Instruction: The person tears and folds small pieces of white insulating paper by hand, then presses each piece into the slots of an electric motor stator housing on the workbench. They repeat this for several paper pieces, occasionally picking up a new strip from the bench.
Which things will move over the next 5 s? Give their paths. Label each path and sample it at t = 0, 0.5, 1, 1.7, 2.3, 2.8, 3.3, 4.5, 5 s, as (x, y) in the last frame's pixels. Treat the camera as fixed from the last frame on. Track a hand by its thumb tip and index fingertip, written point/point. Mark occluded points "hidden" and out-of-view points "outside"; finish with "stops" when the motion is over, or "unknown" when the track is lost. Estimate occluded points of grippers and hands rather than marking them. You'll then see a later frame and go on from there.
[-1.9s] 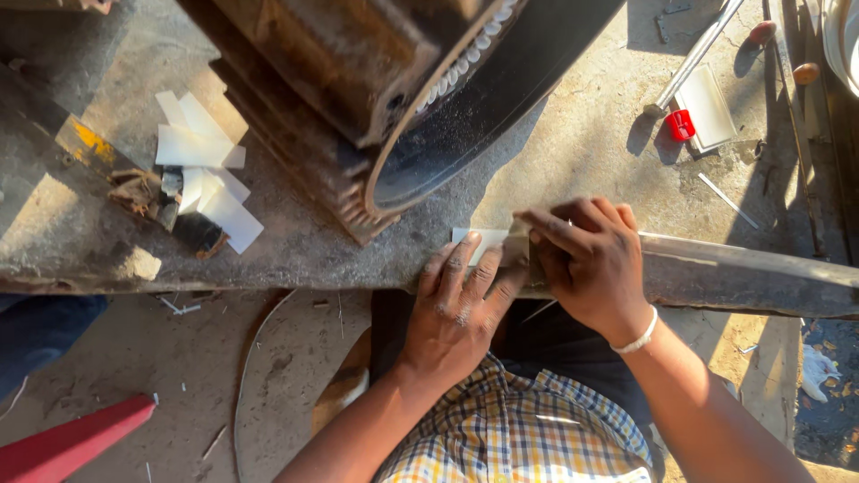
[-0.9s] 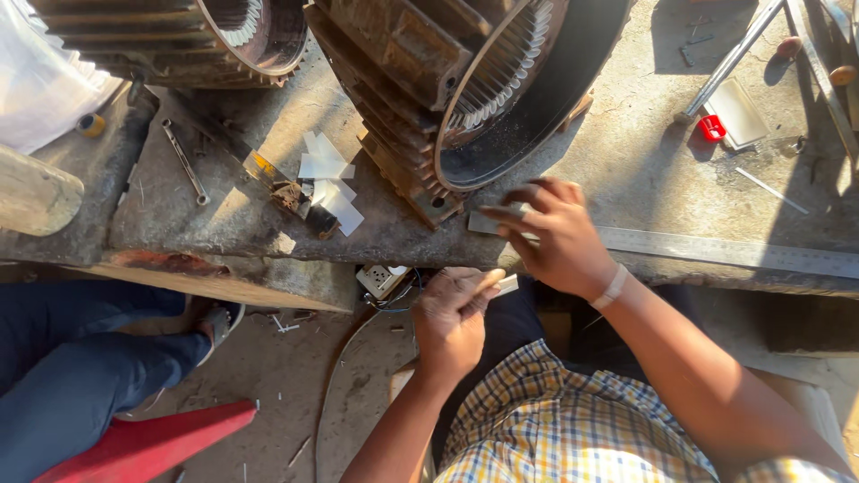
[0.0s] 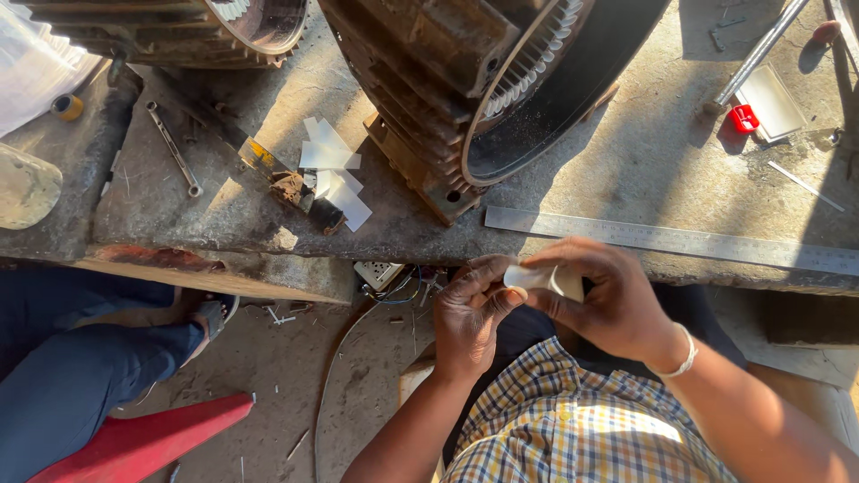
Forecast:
white insulating paper piece: (540, 279) (495, 113) hidden hidden (488, 124) (478, 122) (469, 124) hidden hidden
left hand: (518, 294)/(509, 254) (521, 269)/(516, 245) (518, 269)/(514, 244) (528, 259)/(534, 237) (521, 279)/(524, 259) (524, 289)/(513, 272) (518, 298)/(507, 280) (546, 309)/(547, 287) (536, 308)/(532, 283)
right hand: (530, 304)/(528, 268) (495, 119)/(503, 118) (487, 110)/(493, 103) (524, 107)/(527, 109) (493, 138)/(494, 109) (481, 137)/(489, 119) (471, 131)/(487, 124) (752, 103)/(802, 65) unknown

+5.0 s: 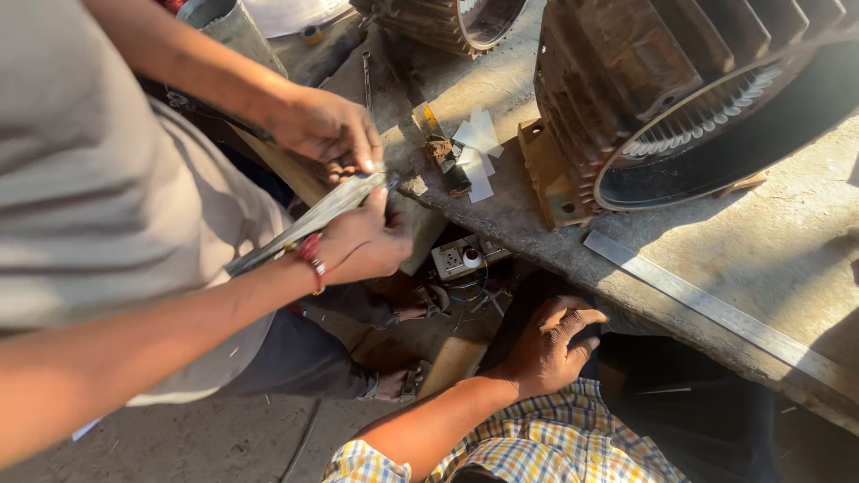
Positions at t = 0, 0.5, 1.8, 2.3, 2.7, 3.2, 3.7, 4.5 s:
white insulating paper piece: hidden hidden (601, 387) (601, 404) (599, 405) (608, 389) (610, 384) (611, 392)
left hand: (594, 344)/(601, 320) (598, 341)/(607, 327) (598, 368)/(601, 356) (604, 379)/(609, 367) (603, 380)/(606, 371) (599, 378)/(604, 372) (597, 383)/(601, 376) (600, 387)/(611, 381)

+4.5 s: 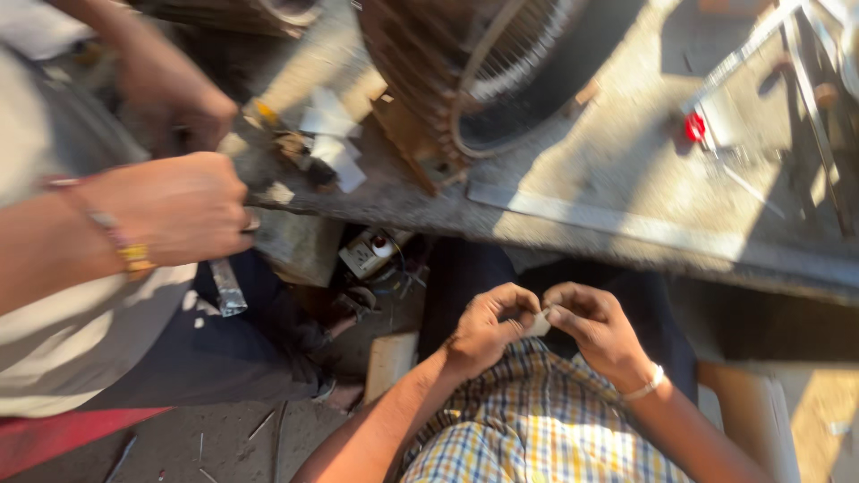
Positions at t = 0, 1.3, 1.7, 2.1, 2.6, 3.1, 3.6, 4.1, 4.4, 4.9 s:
white insulating paper piece: (538, 323) (525, 322) (571, 274) (545, 337) (532, 316) (558, 270) (588, 285) (561, 318) stops
left hand: (528, 323)/(535, 313) (514, 324)/(520, 312) (531, 309)/(528, 298) (535, 322)/(540, 302) (525, 286)/(527, 279) (513, 298)/(527, 247) (592, 247)/(595, 197) (553, 296)/(554, 278) (550, 296)/(551, 282) (549, 302)/(548, 292)
right hand: (553, 314)/(549, 310) (530, 315)/(524, 318) (579, 291)/(586, 268) (554, 339)/(556, 283) (543, 293)/(539, 276) (569, 252)/(580, 220) (610, 260)/(615, 243) (567, 298)/(563, 288) (563, 302)/(561, 284) (563, 298)/(560, 293)

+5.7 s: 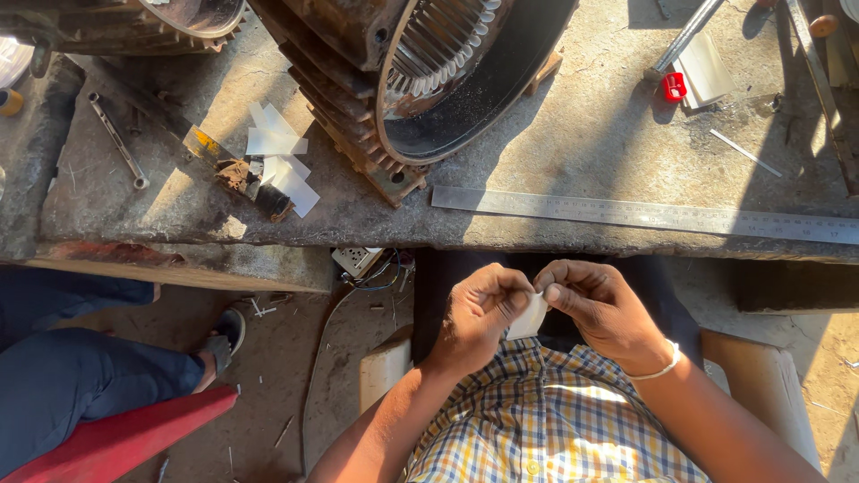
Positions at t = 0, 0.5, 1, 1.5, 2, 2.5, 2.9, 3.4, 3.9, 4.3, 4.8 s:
long steel ruler: (658, 216) (658, 216) (658, 216) (738, 247) (762, 210) (760, 196) (757, 193) (784, 217) (768, 209) (763, 209) (757, 192)
white insulating paper piece: (528, 317) (534, 322) (476, 272) (432, 241) (489, 207) (497, 211) (495, 208) (518, 219) (494, 211) stops
left hand: (525, 296)/(529, 293) (538, 308)/(539, 307) (462, 268)/(463, 268) (441, 256)/(451, 250) (534, 267)/(522, 223) (511, 257)/(527, 227) (503, 248)/(504, 215) (542, 265)/(534, 243) (541, 273)/(531, 218) (507, 255)/(531, 222) (506, 251)/(520, 222)
right hand: (550, 292)/(540, 292) (562, 305)/(556, 306) (504, 292)/(494, 231) (548, 277)/(531, 236) (550, 203)/(534, 182) (539, 185)/(521, 164) (536, 192)/(518, 173) (575, 207)/(562, 196) (557, 203)/(540, 183) (544, 211)/(527, 194) (532, 189)/(514, 173)

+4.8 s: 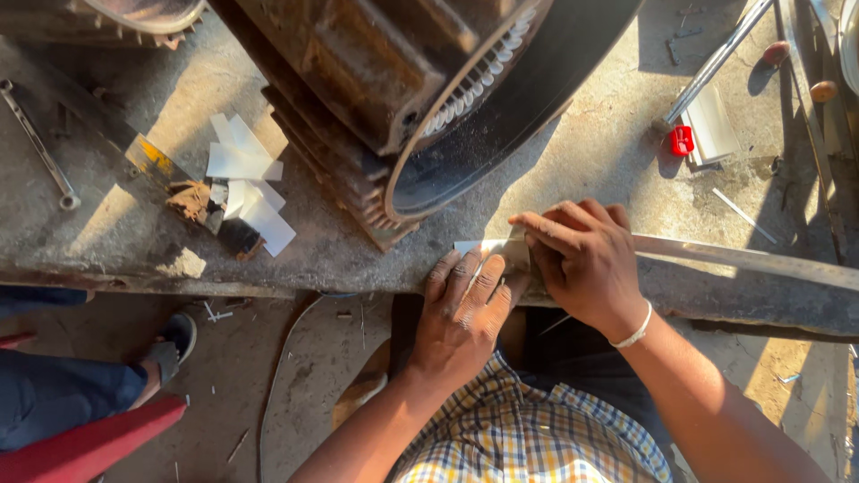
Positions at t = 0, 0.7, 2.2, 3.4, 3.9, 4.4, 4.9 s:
long steel ruler: (752, 260) (803, 311) (690, 280) stops
white insulating paper piece: (490, 254) (498, 311) (495, 309) hidden (394, 142) (400, 141) (405, 145)
left hand: (499, 300)/(515, 271) (472, 329)/(504, 309) (467, 314)/(461, 282) (469, 303)/(470, 294) (446, 297)/(447, 272) (431, 307)/(434, 283) (435, 312)/(434, 284)
right hand: (531, 238)/(514, 221) (500, 259)/(488, 230) (476, 336)/(479, 301) (408, 118)/(417, 116) (397, 143)/(420, 145) (400, 159)/(413, 161) (407, 147)/(432, 131)

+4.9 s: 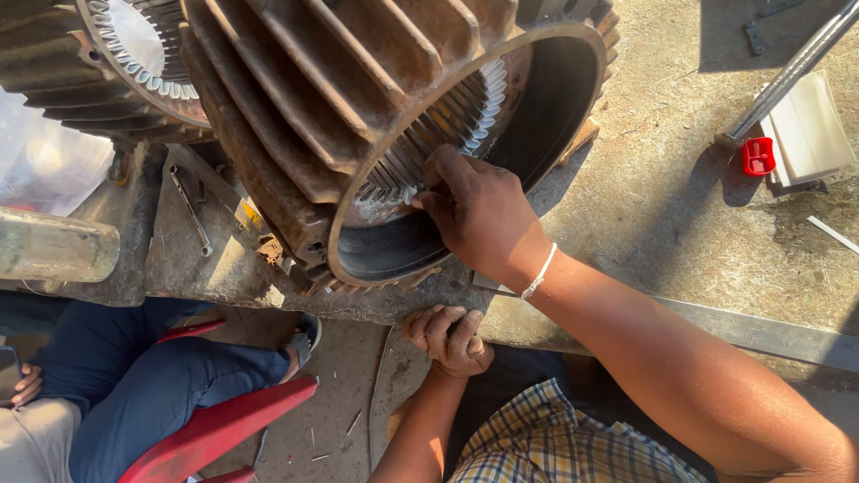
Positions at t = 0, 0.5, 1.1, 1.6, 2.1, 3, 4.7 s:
white insulating paper piece: (416, 200) (437, 186) hidden hidden hidden hidden hidden
white insulating paper piece: (811, 127) (811, 127) outside outside (596, 415) (565, 437) hidden
left hand: (475, 342)/(476, 314) (480, 338)/(481, 305) (489, 320)/(492, 296) (494, 312)/(490, 293) (584, 391)/(586, 363) (557, 410)/(559, 400) (620, 340)/(628, 317)
right hand: (420, 201)/(440, 185) (449, 191)/(456, 173) (788, 116)/(856, 66) outside (612, 379)/(611, 356) (593, 398)/(588, 385) unknown

